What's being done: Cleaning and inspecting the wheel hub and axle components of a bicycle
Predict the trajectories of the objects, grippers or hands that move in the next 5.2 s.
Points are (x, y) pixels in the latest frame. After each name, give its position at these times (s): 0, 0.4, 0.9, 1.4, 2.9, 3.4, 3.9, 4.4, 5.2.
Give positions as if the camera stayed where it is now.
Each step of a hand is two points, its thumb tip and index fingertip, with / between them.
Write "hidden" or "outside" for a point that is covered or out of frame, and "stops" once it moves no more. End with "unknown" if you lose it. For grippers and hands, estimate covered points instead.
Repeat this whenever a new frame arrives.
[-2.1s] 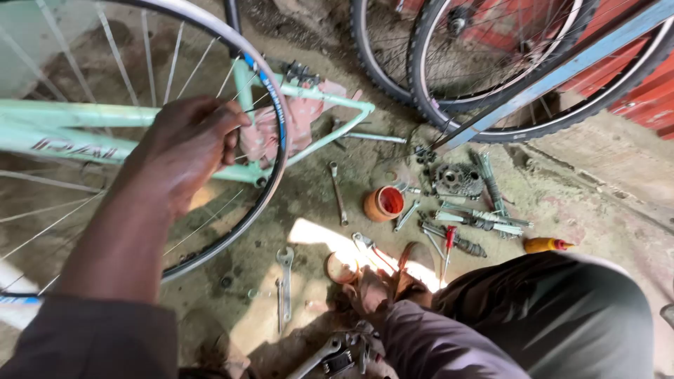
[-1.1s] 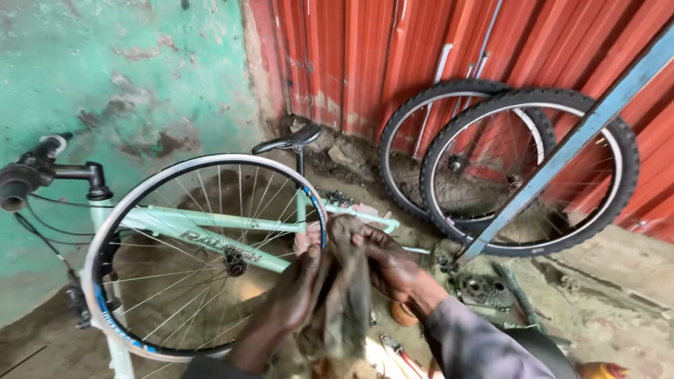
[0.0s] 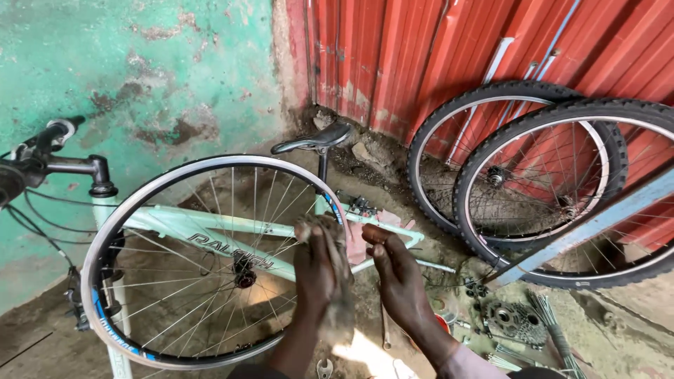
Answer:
greasy brown rag: (335, 276) (366, 278) (364, 307) (356, 337) (355, 342) (371, 336) (369, 339) (349, 338) outside
left hand: (314, 232)/(337, 257) (363, 253)/(375, 255) (338, 252)/(350, 243) (325, 261)/(343, 268) (337, 286)/(347, 288) (374, 324)/(371, 315) (371, 311)/(378, 308) (333, 283)/(338, 283) (368, 322)/(343, 331)
right hand: (374, 248)/(364, 234) (367, 245)/(365, 229) (373, 300)/(356, 259) (370, 354)/(359, 359) (432, 288)/(354, 277) (437, 318)/(367, 267) (407, 345)/(378, 270) (356, 341)/(364, 280) (403, 286)/(397, 294)

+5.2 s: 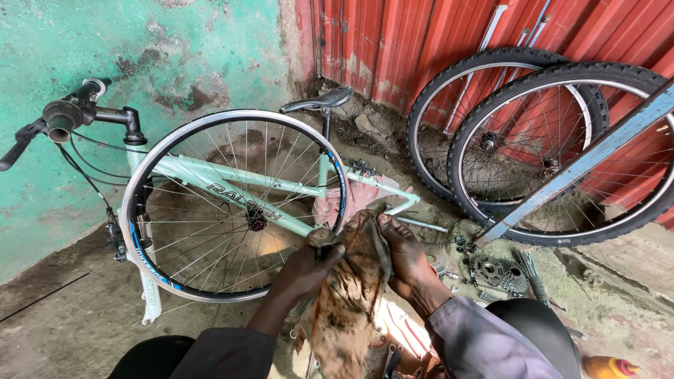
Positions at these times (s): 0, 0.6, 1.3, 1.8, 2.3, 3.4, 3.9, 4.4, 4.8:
greasy brown rag: (348, 295) (337, 306) (331, 290) (317, 299) (351, 305) (347, 315) (343, 304) (342, 301) (342, 309)
left hand: (350, 247)/(329, 261) (335, 260)/(331, 261) (325, 229)/(322, 259) (319, 228)/(319, 258) (336, 242)/(329, 267) (328, 235)/(324, 262) (315, 222)/(316, 249) (325, 231)/(324, 241) (330, 231)/(326, 250)
right hand: (381, 217)/(375, 224) (350, 247)/(350, 255) (367, 261)/(356, 257) (359, 243)/(354, 250) (362, 245)/(351, 252) (368, 280)/(357, 273) (385, 295)/(374, 289) (389, 296)/(377, 288) (387, 286)/(375, 279)

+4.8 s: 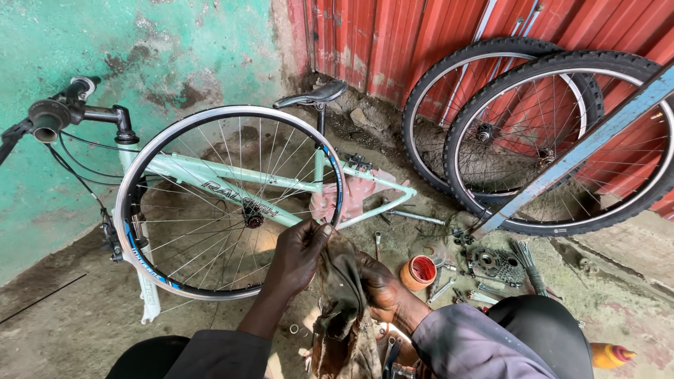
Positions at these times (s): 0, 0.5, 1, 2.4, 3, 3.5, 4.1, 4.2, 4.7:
greasy brown rag: (341, 305) (340, 301) (329, 296) (345, 289) (336, 294) (367, 279) (354, 282) (351, 282) (351, 299)
left hand: (328, 227)/(324, 247) (336, 229)/(326, 258) (326, 224)/(316, 252) (300, 206)/(292, 236) (309, 211)/(294, 242) (293, 218)/(319, 220) (311, 232)/(342, 224) (320, 236)/(341, 226) (334, 240)/(335, 225)
right hand: (387, 281)/(375, 274) (362, 261)/(348, 252) (350, 259)/(334, 247) (355, 256)/(348, 263) (356, 276)/(352, 267) (361, 247)/(358, 254) (346, 253)/(343, 250) (346, 262)/(347, 255) (342, 263)/(339, 261)

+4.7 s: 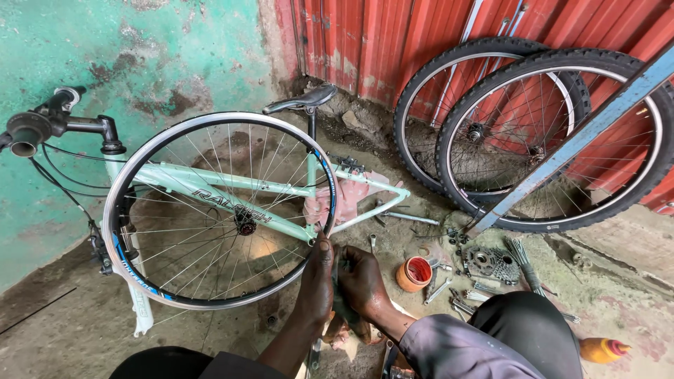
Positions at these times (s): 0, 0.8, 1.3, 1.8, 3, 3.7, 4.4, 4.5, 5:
greasy brown rag: (342, 305) (350, 292) (357, 284) (351, 282) (353, 279) (350, 280) (349, 278) (348, 278) (339, 272)
left hand: (323, 246)/(324, 230) (310, 240)/(319, 239) (324, 244)/(328, 241) (323, 252)/(329, 236) (337, 255)/(333, 245) (341, 258)/(339, 245) (343, 257)/(339, 242) (341, 254)/(337, 238) (333, 252)/(336, 240)
right hand: (333, 269)/(330, 267) (336, 258)/(329, 246) (349, 256)/(341, 246) (345, 254)/(338, 246) (354, 245)/(348, 243) (356, 250)/(351, 247) (356, 250)/(357, 246) (356, 248)/(353, 246) (349, 252)/(345, 253)

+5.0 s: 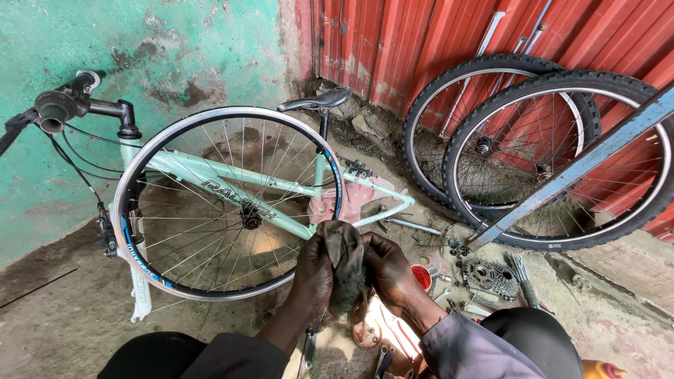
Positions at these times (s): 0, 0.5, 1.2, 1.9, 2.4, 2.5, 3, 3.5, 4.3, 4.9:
greasy brown rag: (345, 267) (344, 269) (333, 265) (344, 271) (339, 276) (340, 278) (328, 250) (344, 272) (323, 378) (291, 360)
left hand: (341, 247)/(343, 237) (342, 249)/(341, 244) (342, 244)/(334, 252) (342, 253)/(346, 253) (344, 258)/(342, 263) (340, 262)/(345, 256) (317, 219)/(329, 227) (351, 255)/(326, 228) outside (266, 297)/(262, 293)
right hand: (356, 248)/(353, 250) (355, 247)/(353, 250) (345, 257)/(350, 248) (357, 254)/(354, 241) (353, 257)/(349, 246) (353, 257)/(349, 245) (362, 249)/(358, 246) (358, 248)/(356, 248) (335, 312)/(339, 331) (343, 282)/(336, 287)

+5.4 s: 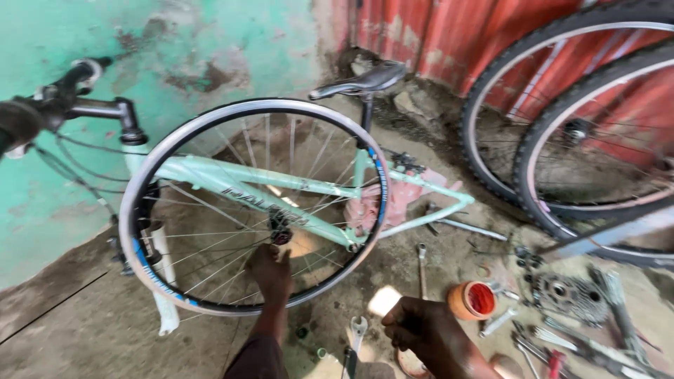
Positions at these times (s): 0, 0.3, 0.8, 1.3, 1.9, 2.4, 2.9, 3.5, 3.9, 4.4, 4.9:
silver-rimmed bicycle wheel without tire: (258, 207) (280, 232) hidden hidden hidden hidden outside outside outside outside outside
left hand: (290, 252)/(278, 253) (308, 258)/(298, 255) (399, 328)/(366, 319) outside outside/(506, 368) outside (456, 353)/(481, 341) (457, 359)/(473, 370) (450, 362)/(462, 373) (451, 360)/outside (446, 362)/(455, 373)
right hand: (391, 334)/(389, 328) (413, 306)/(406, 296) outside/(545, 359) outside (543, 352)/(543, 330) (554, 339)/(553, 315) (512, 322)/(505, 303) (485, 354)/(482, 339) (487, 359)/(478, 342) (492, 363)/(478, 343) (496, 373)/(482, 351)

